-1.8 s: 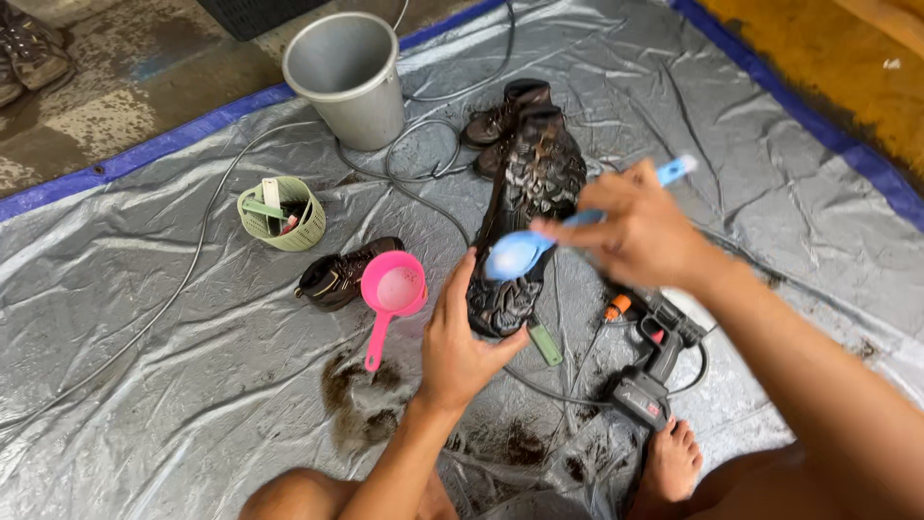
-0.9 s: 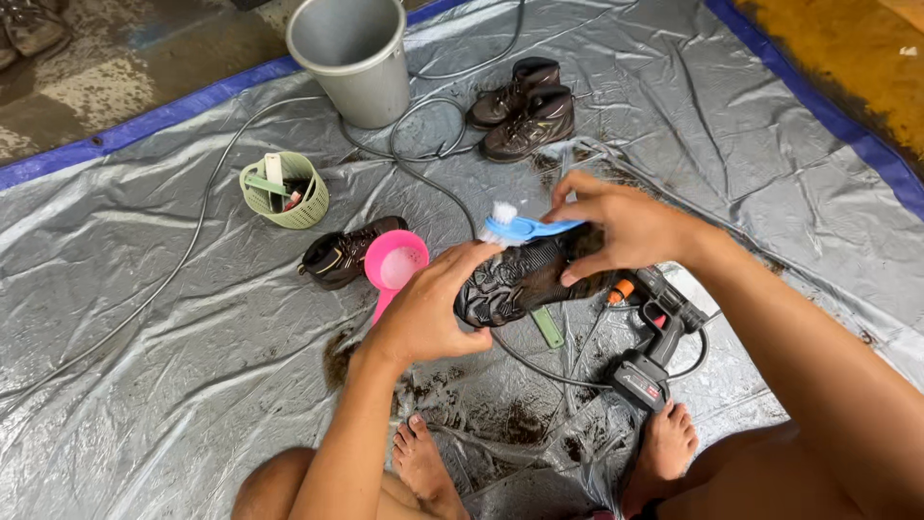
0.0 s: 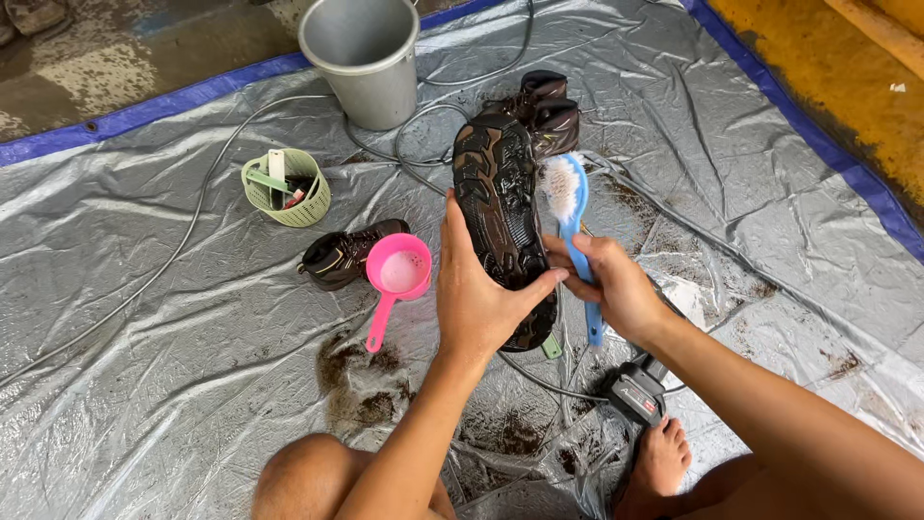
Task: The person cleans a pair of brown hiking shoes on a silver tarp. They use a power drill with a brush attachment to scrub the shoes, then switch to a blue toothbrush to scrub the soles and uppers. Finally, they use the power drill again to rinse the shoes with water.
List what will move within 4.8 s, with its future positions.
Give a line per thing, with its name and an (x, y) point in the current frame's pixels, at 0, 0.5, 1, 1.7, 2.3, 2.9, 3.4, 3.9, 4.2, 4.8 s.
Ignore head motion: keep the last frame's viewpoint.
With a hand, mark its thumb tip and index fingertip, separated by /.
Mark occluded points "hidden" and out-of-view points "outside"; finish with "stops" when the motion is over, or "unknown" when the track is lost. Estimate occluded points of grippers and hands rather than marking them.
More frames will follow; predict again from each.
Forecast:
brown hiking shoe: (502, 231) (507, 201) (507, 214) (514, 218) (520, 227) (519, 219) (524, 204) (537, 225) (539, 221) (510, 207)
blue scrub brush with white bristles: (575, 243) (561, 249) (614, 194) (632, 192) (621, 214) (637, 206) (669, 203) (678, 209) (633, 244) (646, 216)
left hand: (561, 275)/(448, 186) (559, 296)/(458, 189) (525, 297)/(466, 206) (527, 289)/(479, 201) (524, 296)/(489, 219) (526, 287)/(478, 204) (535, 288)/(464, 214) (542, 298)/(496, 237) (544, 289)/(494, 242) (530, 286)/(459, 226)
right hand: (582, 244)/(538, 245) (562, 223)/(555, 278) (545, 225)/(571, 195) (567, 214)/(605, 199) (554, 244)/(576, 218) (576, 225)/(620, 212) (608, 210)/(646, 214) (613, 221)/(654, 216) (574, 259)/(610, 238) (593, 234)/(635, 227)

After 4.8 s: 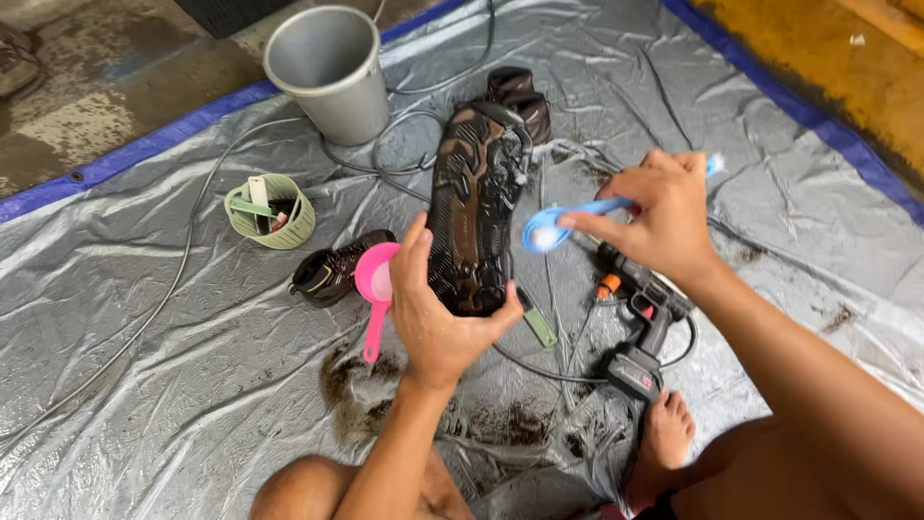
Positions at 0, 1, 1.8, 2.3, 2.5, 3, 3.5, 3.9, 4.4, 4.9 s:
brown hiking shoe: (476, 207) (516, 235) (525, 250) (527, 246) (529, 230) (524, 236) (509, 259) (516, 241) stops
blue scrub brush with white bristles: (614, 204) (634, 172) (623, 199) (629, 189) (644, 161) (593, 175) (574, 194) (608, 167) (605, 173) (610, 174)
left hand: (505, 280)/(427, 228) (529, 288)/(510, 249) (526, 303)/(561, 273) (533, 300)/(553, 261) (532, 289)/(525, 235) (546, 301)/(469, 212) (532, 296)/(468, 225) (525, 290)/(474, 222) (526, 280)/(486, 218) (528, 283)/(483, 221)
right hand: (565, 225)/(605, 215) (551, 199)/(606, 166) (554, 221)/(609, 208) (562, 203)/(620, 204) (583, 164)/(639, 170) (551, 194)/(563, 196) (557, 187)/(565, 206) (584, 165)/(595, 172) (580, 176)/(595, 216) (583, 176)/(568, 183)

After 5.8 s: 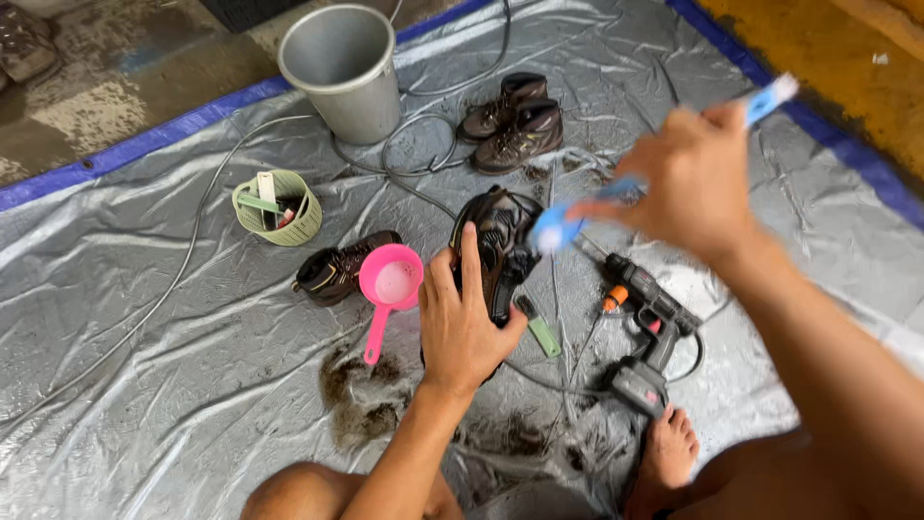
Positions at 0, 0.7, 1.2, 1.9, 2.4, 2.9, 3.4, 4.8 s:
brown hiking shoe: (494, 267) (497, 269) (501, 273) (509, 270) (519, 264) (521, 268) (509, 272) (512, 301)
blue scrub brush with white bristles: (650, 173) (624, 213) (635, 208) (620, 227) (684, 161) (689, 174) (667, 183) (628, 225)
left hand: (508, 308)/(466, 227) (510, 312)/(470, 232) (513, 315)/(475, 231) (515, 311)/(486, 226) (523, 306)/(479, 219) (526, 314)/(483, 232) (517, 312)/(476, 226) (524, 329)/(483, 241)
right hand: (571, 211)/(612, 168) (556, 258)/(609, 228) (564, 252)/(621, 224) (553, 253)/(613, 238) (615, 187)/(672, 176) (621, 197)/(676, 188) (579, 226)/(656, 201) (571, 249)/(613, 229)

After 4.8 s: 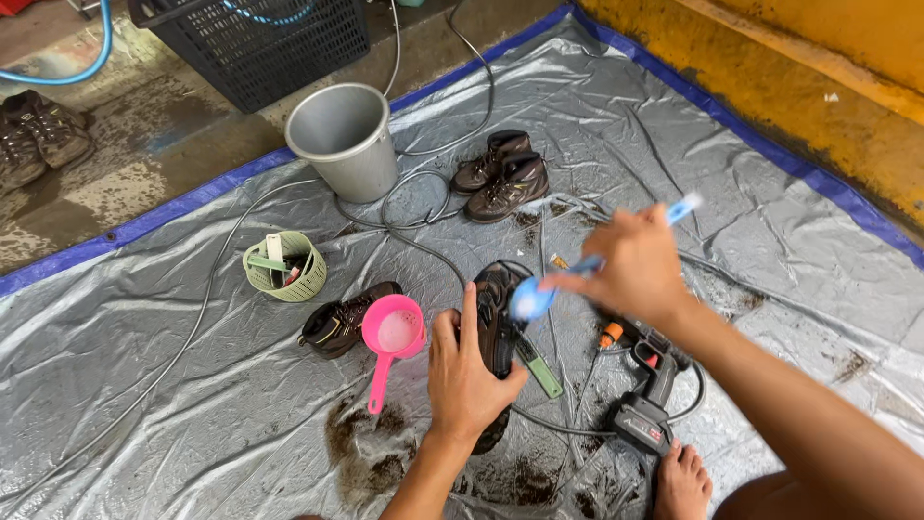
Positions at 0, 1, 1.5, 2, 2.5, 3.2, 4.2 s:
brown hiking shoe: (498, 339) (491, 321) (491, 323) (497, 313) (498, 315) (499, 310) (497, 324)
blue scrub brush with white bristles: (598, 263) (588, 262) (587, 263) (570, 286) (604, 213) (571, 255) (612, 226)
left hand: (512, 366)/(467, 285) (504, 351)/(457, 271) (504, 353)/(461, 270) (509, 356)/(466, 267) (508, 350)/(459, 265) (510, 352)/(458, 277) (506, 357)/(470, 283)
right hand: (547, 288)/(587, 267) (537, 282)/(582, 259) (532, 284)/(586, 271) (509, 316)/(561, 299) (582, 215)/(599, 241) (532, 274)/(535, 260) (549, 241)/(604, 232)

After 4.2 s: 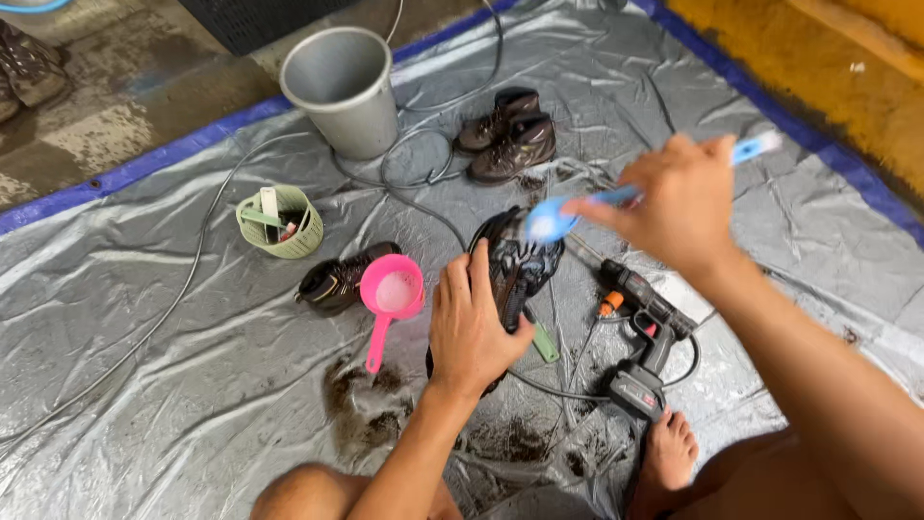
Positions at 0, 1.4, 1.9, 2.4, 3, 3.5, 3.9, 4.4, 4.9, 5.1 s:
brown hiking shoe: (508, 286) (508, 284) (521, 288) (529, 308) (572, 334) (554, 339) (544, 323) (530, 309) stops
blue scrub brush with white bristles: (638, 191) (611, 222) (579, 223) (565, 227) (563, 232) (527, 245) (563, 250) (569, 251) (568, 255) (590, 225)
left hand: (514, 320)/(483, 242) (516, 316)/(484, 242) (530, 321)/(502, 245) (559, 320)/(499, 229) (535, 359)/(533, 242) (521, 364)/(525, 267) (512, 355)/(510, 260) (504, 348)/(500, 261) (508, 338)/(503, 255) (512, 344)/(505, 258)
right hand: (570, 203)/(628, 197) (551, 235)/(601, 224) (519, 243)/(526, 217) (525, 251)/(518, 219) (533, 267)/(531, 251) (530, 262)/(527, 260) (510, 286)/(560, 259) (503, 290)/(554, 265) (505, 292)/(555, 266) (533, 251)/(584, 233)

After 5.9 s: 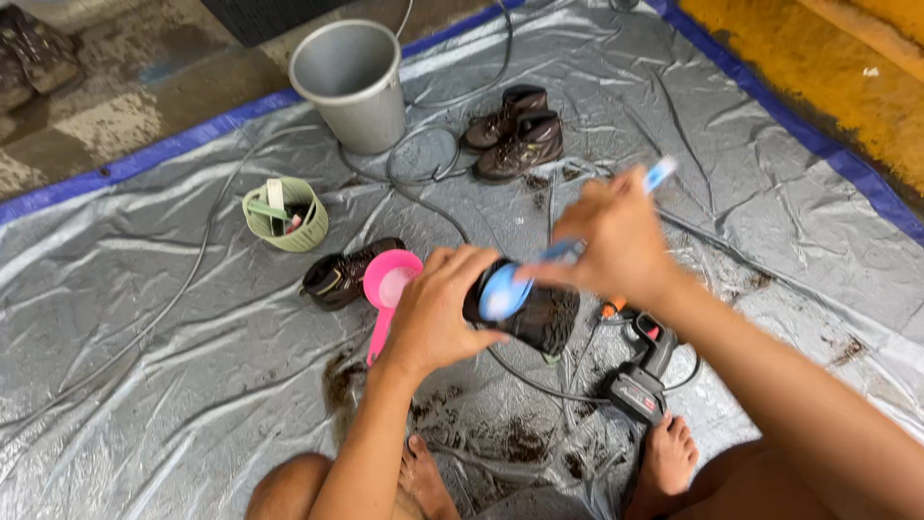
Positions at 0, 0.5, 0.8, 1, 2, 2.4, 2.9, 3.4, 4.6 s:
brown hiking shoe: (527, 309) (528, 328) (532, 327) (533, 326) (532, 328) (536, 326) (553, 331) (549, 331) (497, 277)
blue scrub brush with white bristles: (572, 247) (574, 248) (560, 269) (569, 259) (588, 238) (561, 271) (559, 260) (565, 266) (538, 256)
left hand: (498, 343)/(502, 257) (497, 357)/(500, 273) (498, 357)/(508, 273) (500, 357)/(505, 270) (495, 363)/(503, 279) (502, 359)/(512, 277) (514, 365)/(517, 268) (504, 358)/(512, 269) (523, 300)/(455, 218)
right hand: (511, 281)/(559, 256) (514, 271)/(563, 255) (499, 301)/(554, 277) (508, 284)/(560, 269) (524, 261)/(580, 247) (506, 294)/(556, 273) (530, 301)/(535, 292) (532, 303)/(526, 283) (537, 248)/(527, 264)

